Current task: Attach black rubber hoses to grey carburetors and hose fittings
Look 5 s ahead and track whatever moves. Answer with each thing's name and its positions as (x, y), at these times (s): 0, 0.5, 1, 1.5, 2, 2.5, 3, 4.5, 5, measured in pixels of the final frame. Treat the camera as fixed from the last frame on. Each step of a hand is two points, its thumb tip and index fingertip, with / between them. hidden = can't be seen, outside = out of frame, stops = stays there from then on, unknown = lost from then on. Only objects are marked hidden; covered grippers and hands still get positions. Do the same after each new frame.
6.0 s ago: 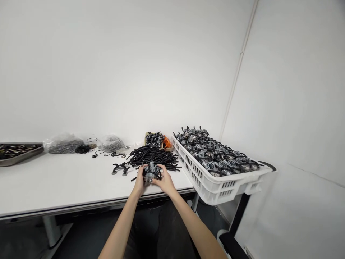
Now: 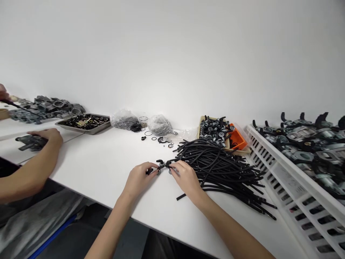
black elbow hose fitting with metal cap: (149, 170) (149, 168) (154, 162) (162, 160) stops
left hand: (157, 170)/(159, 169) (159, 170)/(156, 164) (154, 159)/(153, 158) (162, 161)/(162, 160) (164, 163)/(163, 162) stops

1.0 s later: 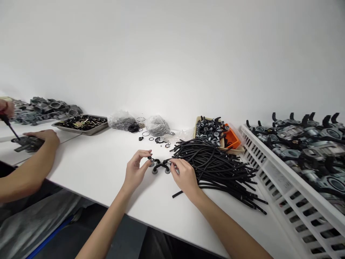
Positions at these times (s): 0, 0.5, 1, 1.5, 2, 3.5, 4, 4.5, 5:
black elbow hose fitting with metal cap: (150, 161) (158, 160) stops
left hand: (150, 158)/(150, 157) (159, 160)/(158, 159) (160, 162)/(159, 161) stops

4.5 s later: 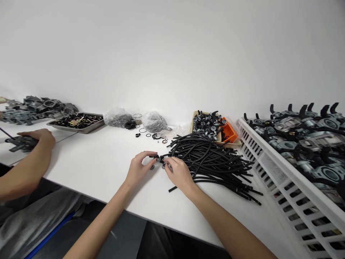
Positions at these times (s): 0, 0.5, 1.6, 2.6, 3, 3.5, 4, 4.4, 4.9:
black elbow hose fitting with metal cap: (162, 162) (163, 163) (158, 170) stops
left hand: (156, 158)/(157, 155) (156, 159)/(157, 156) (154, 159)/(157, 156) (153, 159)/(156, 157) (154, 159)/(156, 156) (153, 159)/(155, 156) (152, 160)/(151, 155) (147, 155)/(149, 152) (154, 155)/(157, 155)
right hand: (167, 164)/(162, 161) (167, 159)/(160, 155) (157, 171)/(156, 167) (155, 171)/(156, 169) (154, 170)/(156, 168) (155, 171)/(156, 169) (158, 171)/(158, 169) (171, 159)/(173, 165) (173, 158)/(173, 162)

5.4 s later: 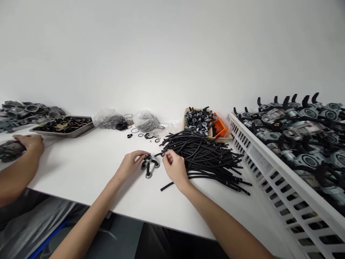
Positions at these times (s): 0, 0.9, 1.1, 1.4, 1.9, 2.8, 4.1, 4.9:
black elbow hose fitting with metal cap: (148, 157) (148, 157) (148, 157) (149, 156) (151, 155) (150, 157) (143, 164) (143, 164)
black elbow hose fitting with metal cap: (144, 165) (144, 165) (144, 165) (144, 165) (144, 165) (144, 165) (144, 165) (141, 173)
left hand: (145, 155)/(149, 155) (146, 155)/(150, 155) (144, 155)/(150, 152) (145, 158)/(152, 153) (148, 155)/(151, 154) (144, 157)/(151, 155) (135, 173)/(137, 159) (143, 163)/(145, 161)
right hand: (165, 156)/(165, 160) (165, 156)/(164, 160) (165, 156)/(164, 160) (166, 156)/(164, 160) (166, 157)/(164, 160) (167, 156)/(165, 160) (160, 164)/(156, 149) (150, 172)/(152, 174)

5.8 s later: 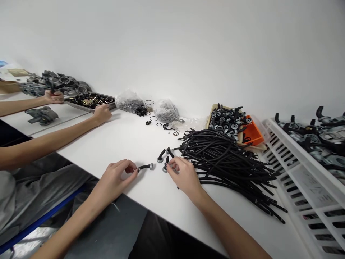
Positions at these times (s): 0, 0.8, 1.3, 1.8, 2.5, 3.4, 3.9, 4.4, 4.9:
left hand: (138, 171)/(136, 171) (144, 164)/(144, 160) (163, 154)/(164, 151) (163, 155)/(164, 153) (163, 153)/(165, 152) (158, 170)/(161, 165) (163, 165)/(169, 164) (163, 164)/(168, 163) (163, 166)/(170, 160)
right hand: (169, 165)/(169, 167) (171, 164)/(170, 167) (175, 160)/(173, 156) (176, 159)/(172, 156) (177, 158)/(172, 154) (181, 159)/(176, 155) stops

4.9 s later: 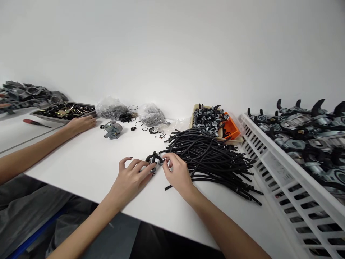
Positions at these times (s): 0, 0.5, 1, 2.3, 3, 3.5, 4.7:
left hand: (149, 171)/(156, 165) (149, 170)/(156, 167) (149, 169)/(156, 166) (146, 153)/(147, 150) (151, 153)/(153, 152) (150, 154)/(153, 152) (108, 138)/(102, 141)

